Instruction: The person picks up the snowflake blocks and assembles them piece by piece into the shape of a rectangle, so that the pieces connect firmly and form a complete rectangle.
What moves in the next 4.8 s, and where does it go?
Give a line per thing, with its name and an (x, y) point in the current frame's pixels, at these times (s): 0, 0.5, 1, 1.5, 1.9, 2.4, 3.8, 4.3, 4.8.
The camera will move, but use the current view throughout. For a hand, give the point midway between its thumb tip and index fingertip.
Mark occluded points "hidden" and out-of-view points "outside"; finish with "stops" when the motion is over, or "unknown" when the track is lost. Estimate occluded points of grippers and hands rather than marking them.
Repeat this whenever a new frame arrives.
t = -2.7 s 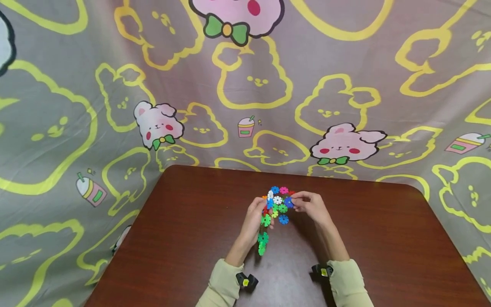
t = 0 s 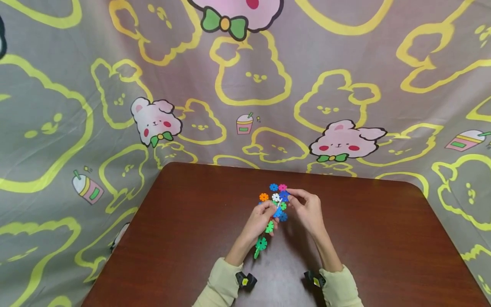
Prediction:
snowflake block assembly: (272, 223) (272, 222) (270, 221) (267, 217) (264, 216) (264, 216) (267, 224) (265, 226) (259, 220)
dark blue snowflake block: (284, 196) (284, 196) (284, 194) (274, 189) (271, 187) (270, 187) (281, 200) (294, 193) (294, 216)
left hand: (278, 211) (279, 208) (277, 205) (270, 203) (266, 199) (266, 199) (279, 205) (277, 206) (262, 199)
right hand: (287, 193) (288, 192) (288, 192) (285, 204) (283, 223) (284, 223) (285, 199) (295, 196) (293, 215)

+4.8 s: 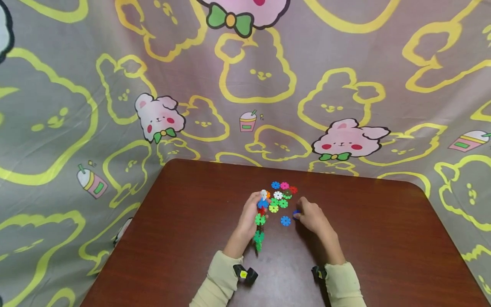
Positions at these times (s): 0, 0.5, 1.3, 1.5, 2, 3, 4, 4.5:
snowflake block assembly: (261, 217) (261, 216) (274, 218) (272, 219) (270, 219) (265, 219) stops
dark blue snowflake block: (296, 214) (296, 214) (296, 215) (296, 215) (296, 215) hidden (291, 209) (292, 202)
blue snowflake block: (285, 221) (283, 218) (289, 197) (287, 198) (283, 198) (277, 199) (272, 198) hidden
left hand: (265, 196) (260, 195) (272, 200) (275, 201) (273, 200) (271, 201) (270, 195) (274, 197)
right hand: (295, 214) (285, 219) (291, 197) (289, 198) (286, 200) (280, 202) (293, 206) (295, 199)

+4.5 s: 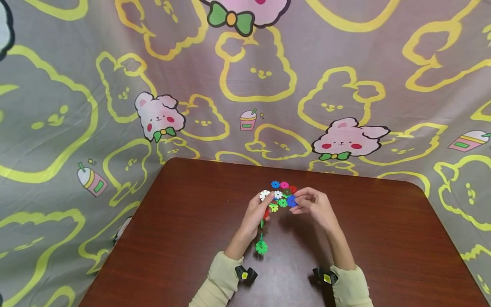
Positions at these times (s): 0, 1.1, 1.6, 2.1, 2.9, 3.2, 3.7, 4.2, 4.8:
dark blue snowflake block: (292, 201) (283, 196) (280, 197) (275, 194) (273, 194) (275, 196) stops
right hand: (295, 198) (284, 195) (281, 198) (290, 192) (285, 198) stops

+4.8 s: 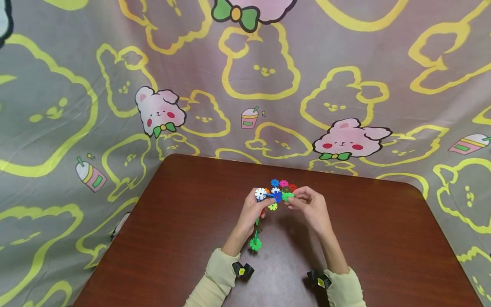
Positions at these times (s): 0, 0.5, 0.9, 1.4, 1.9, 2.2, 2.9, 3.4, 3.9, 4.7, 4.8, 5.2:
dark blue snowflake block: (277, 197) (276, 196) (276, 196) (277, 196) (274, 192) (272, 192) (268, 191) (268, 191) (270, 193) stops
blue snowflake block: (269, 196) (269, 196) (268, 195) (269, 195) (266, 193) (263, 192) (260, 191) (260, 191) stops
green snowflake block: (287, 197) (286, 197) (285, 198) (285, 195) (283, 193) (280, 192) (276, 191) (277, 192) stops
right hand: (289, 197) (287, 199) (286, 199) (285, 198) (282, 200) (274, 202) (283, 194) (291, 192) stops

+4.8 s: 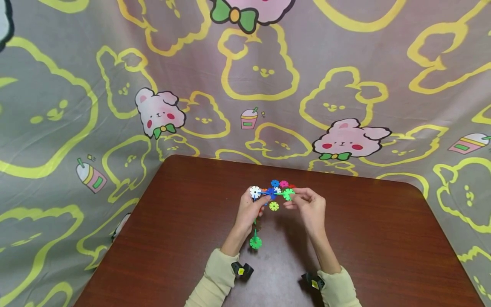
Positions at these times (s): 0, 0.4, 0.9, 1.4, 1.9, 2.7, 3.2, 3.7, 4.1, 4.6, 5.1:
snowflake block assembly: (260, 212) (261, 213) (259, 211) (256, 209) (259, 209) (268, 223) (266, 228) stops
dark blue snowflake block: (272, 193) (272, 193) (269, 190) (264, 188) (264, 188) (271, 207) (270, 213) stops
blue snowflake block: (263, 193) (264, 193) (261, 191) (257, 189) (257, 192) (267, 213) (265, 219) (262, 217) (262, 218) stops
green snowflake block: (280, 194) (280, 194) (277, 190) (272, 187) (272, 186) (277, 201) (273, 207) (268, 202) stops
green snowflake block: (288, 194) (288, 195) (286, 190) (281, 186) (280, 182) (280, 193) (276, 200) (271, 195) stops
yellow snowflake block: (274, 206) (274, 206) (274, 206) (275, 208) (285, 197) (284, 195) (280, 197) stops
right hand: (291, 193) (290, 193) (287, 191) (274, 210) (285, 197) (286, 192) (281, 194) (284, 195) (282, 199) stops

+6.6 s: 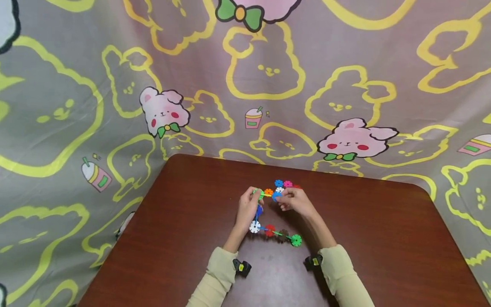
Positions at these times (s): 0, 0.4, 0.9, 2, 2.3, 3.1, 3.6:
left hand: (262, 192) (264, 193) (267, 194) (264, 193) (264, 192) (270, 200) (270, 199)
right hand: (277, 200) (282, 200) (284, 198) (279, 201) (277, 205) (279, 208) (295, 191)

